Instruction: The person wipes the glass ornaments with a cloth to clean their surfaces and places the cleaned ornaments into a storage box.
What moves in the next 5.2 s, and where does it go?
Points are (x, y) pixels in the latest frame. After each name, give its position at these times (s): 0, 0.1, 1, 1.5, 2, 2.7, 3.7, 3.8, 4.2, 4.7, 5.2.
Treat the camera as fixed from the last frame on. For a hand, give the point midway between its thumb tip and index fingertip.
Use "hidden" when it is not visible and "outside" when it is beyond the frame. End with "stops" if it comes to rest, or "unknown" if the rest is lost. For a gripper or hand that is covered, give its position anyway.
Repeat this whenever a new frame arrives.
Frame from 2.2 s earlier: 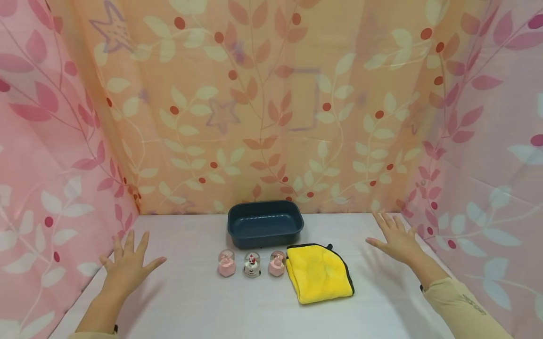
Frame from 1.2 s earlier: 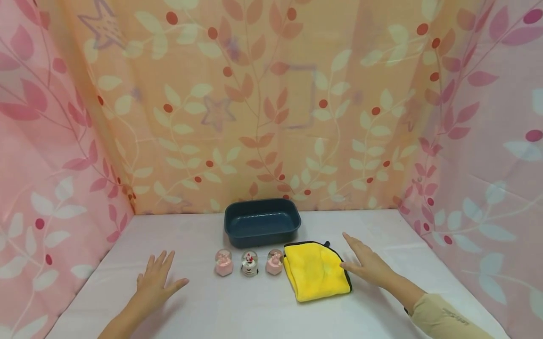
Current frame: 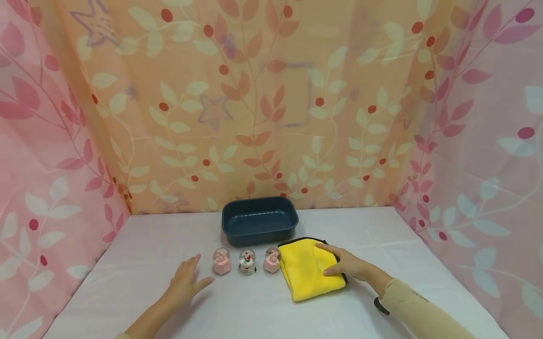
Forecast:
yellow cloth with black trim: (311, 268) (311, 268) (315, 269) (322, 262) (325, 259) (327, 258) (311, 225) (307, 225) (294, 223) (283, 219) (278, 227)
pink-based glass snow globe: (221, 262) (221, 262) (221, 262) (221, 262) (221, 261) (219, 254) (230, 233) (233, 231) (247, 226) (258, 223) (261, 232)
left hand: (204, 269) (205, 268) (215, 265) (218, 264) (219, 265) (216, 256) (227, 236) (231, 234) (243, 225) (255, 219) (264, 229)
right hand: (320, 261) (319, 261) (322, 258) (329, 250) (333, 248) (336, 247) (324, 216) (321, 216) (308, 213) (286, 215) (274, 222)

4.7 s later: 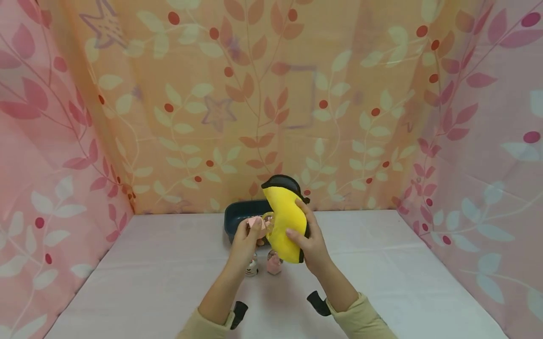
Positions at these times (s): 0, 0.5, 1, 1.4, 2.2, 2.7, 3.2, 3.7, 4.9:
yellow cloth with black trim: (286, 220) (281, 228) (285, 237) (289, 238) (273, 237) (279, 234) (285, 231) (275, 234) (276, 235)
pink-based glass snow globe: (261, 224) (264, 233) (270, 242) (263, 234) (263, 242) (262, 247) (259, 242) (257, 238) (258, 245)
left hand: (258, 221) (267, 230) (263, 234) (257, 232) (257, 240) (257, 243) (251, 233) (257, 233) (256, 237)
right hand: (289, 216) (277, 224) (289, 222) (299, 224) (267, 246) (283, 230) (298, 217) (276, 228) (279, 229)

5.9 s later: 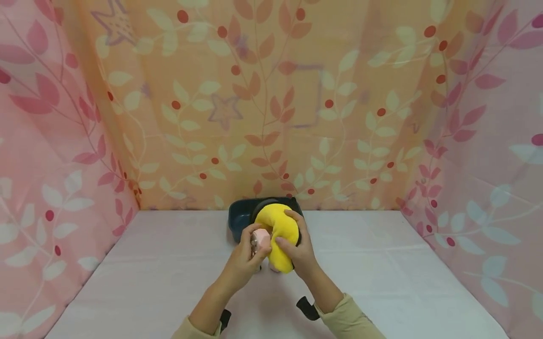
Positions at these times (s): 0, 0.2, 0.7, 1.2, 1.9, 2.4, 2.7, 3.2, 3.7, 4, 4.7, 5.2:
yellow cloth with black trim: (279, 232) (282, 228) (274, 233) (281, 233) (284, 226) (276, 235) (273, 234) (282, 233) (287, 236) (291, 228) (283, 233) (287, 235)
right hand: (279, 227) (280, 228) (271, 238) (285, 226) (285, 226) (272, 238) (269, 245) (282, 234) (295, 227) (295, 224) (282, 238) (291, 230)

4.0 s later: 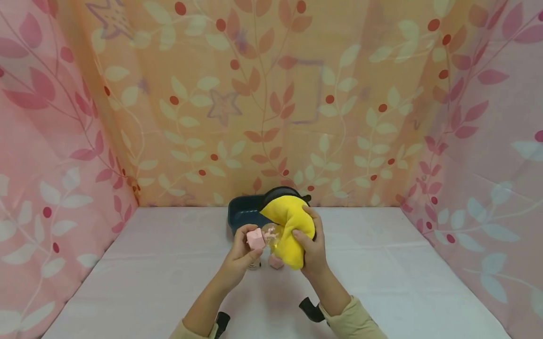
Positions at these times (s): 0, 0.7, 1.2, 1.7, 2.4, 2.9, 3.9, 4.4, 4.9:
yellow cloth with black trim: (290, 226) (283, 231) (287, 232) (289, 234) (278, 239) (280, 236) (286, 237) stops
pink-based glass snow globe: (263, 236) (263, 240) (266, 243) (263, 243) (260, 243) (262, 241) (254, 237) (252, 248) (254, 251)
left hand: (258, 240) (267, 237) (263, 237) (255, 235) (260, 243) (262, 239) (249, 232) (250, 232) (256, 239)
right hand: (295, 222) (281, 236) (291, 228) (297, 225) (276, 233) (280, 233) (289, 231) stops

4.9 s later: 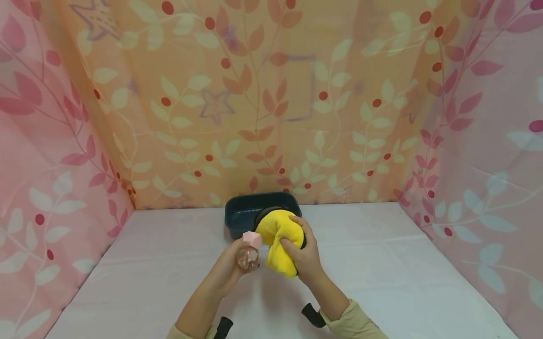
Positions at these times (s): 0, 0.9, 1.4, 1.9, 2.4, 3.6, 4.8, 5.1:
pink-based glass snow globe: (249, 251) (252, 249) (258, 247) (259, 246) (257, 245) (258, 250) (263, 242) (260, 246)
left hand: (251, 239) (258, 239) (261, 246) (260, 246) (259, 241) (253, 250) (262, 239) (263, 243)
right hand: (284, 230) (265, 235) (276, 228) (288, 224) (278, 236) (285, 229) (282, 228) (273, 235)

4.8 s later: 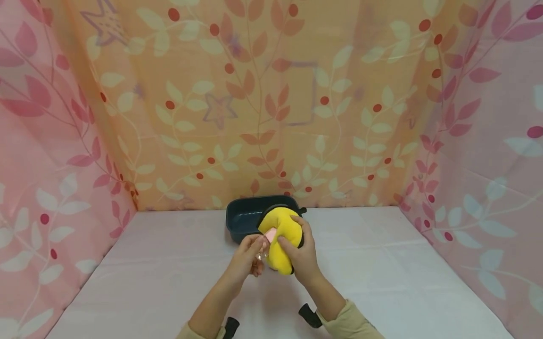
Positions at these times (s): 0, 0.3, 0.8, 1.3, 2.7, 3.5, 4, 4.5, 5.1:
left hand: (263, 240) (264, 245) (263, 249) (254, 249) (265, 246) (251, 246) (259, 248) (262, 245) (253, 249)
right hand: (282, 230) (274, 237) (278, 234) (289, 231) (283, 233) (291, 235) (276, 239) (285, 232) (295, 233)

